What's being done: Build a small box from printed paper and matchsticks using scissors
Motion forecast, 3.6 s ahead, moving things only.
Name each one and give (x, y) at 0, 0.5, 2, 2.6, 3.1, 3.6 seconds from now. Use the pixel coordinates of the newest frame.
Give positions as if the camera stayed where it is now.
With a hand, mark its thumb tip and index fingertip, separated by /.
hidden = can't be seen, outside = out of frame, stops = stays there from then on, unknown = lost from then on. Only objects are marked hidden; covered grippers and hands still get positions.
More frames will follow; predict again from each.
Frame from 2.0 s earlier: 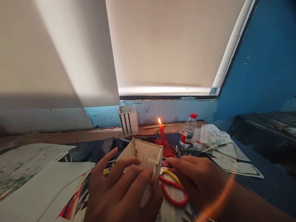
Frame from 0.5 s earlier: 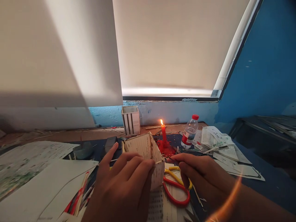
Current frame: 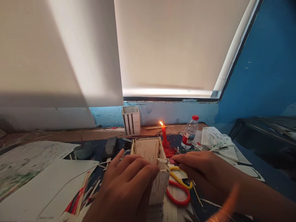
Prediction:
open printed-paper box with matchstick frame: (149, 168) (149, 166) (147, 165) (147, 162) stops
small thin blade tool: (166, 161) (166, 149) (177, 136) (167, 152) (172, 150) (175, 144)
left hand: (145, 178)/(158, 173) (143, 180)/(154, 174) (153, 174)/(156, 178) (154, 174)/(155, 180) (155, 174)/(157, 178) (153, 177)/(156, 183)
right hand: (177, 168)/(180, 181) (176, 154)/(177, 164) (183, 143)/(177, 141) (178, 154)/(171, 153) (184, 157)/(174, 155) (186, 150)/(177, 149)

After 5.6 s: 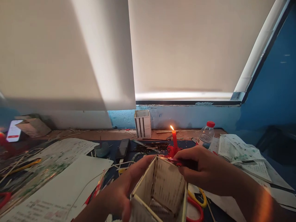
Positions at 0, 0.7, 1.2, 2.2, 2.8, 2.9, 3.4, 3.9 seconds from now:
open printed-paper box with matchstick frame: (160, 192) (161, 193) (164, 172) (145, 153) (146, 151) (146, 149) (156, 186) (156, 188)
small thin blade tool: (172, 160) (169, 146) (185, 133) (196, 143) (179, 145) (181, 142) (170, 141) (166, 142)
left hand: (123, 216)/(162, 160) outside/(156, 154) (137, 148)/(135, 147) (135, 144)/(145, 144) (133, 145)/(143, 143) (134, 147)/(143, 145) (144, 195)/(148, 143) (133, 158)/(146, 145)
right hand: (177, 170)/(177, 178) (172, 161)/(166, 155) (182, 141)/(181, 143) (176, 147)/(170, 145) (170, 150)/(166, 148) (174, 144)/(168, 146) (174, 142)/(167, 148) (172, 145)/(166, 148)

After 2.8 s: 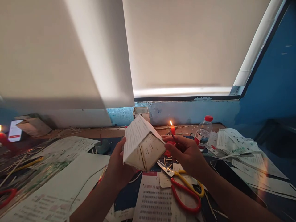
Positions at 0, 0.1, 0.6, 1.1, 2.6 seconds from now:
open printed-paper box with matchstick frame: (143, 145) (143, 143) (152, 177) (152, 179) (146, 183)
small thin blade tool: (175, 138) (177, 136) (167, 135) (162, 136) hidden
left hand: (130, 139)/(141, 138) (131, 141)/(140, 139) (139, 184)/(145, 137) (128, 151)/(142, 139) (132, 150)/(136, 149)
right hand: (166, 143)/(163, 142) (170, 137)/(165, 140) (170, 135)/(164, 141) (167, 138)/(162, 142) (223, 180)/(228, 176)

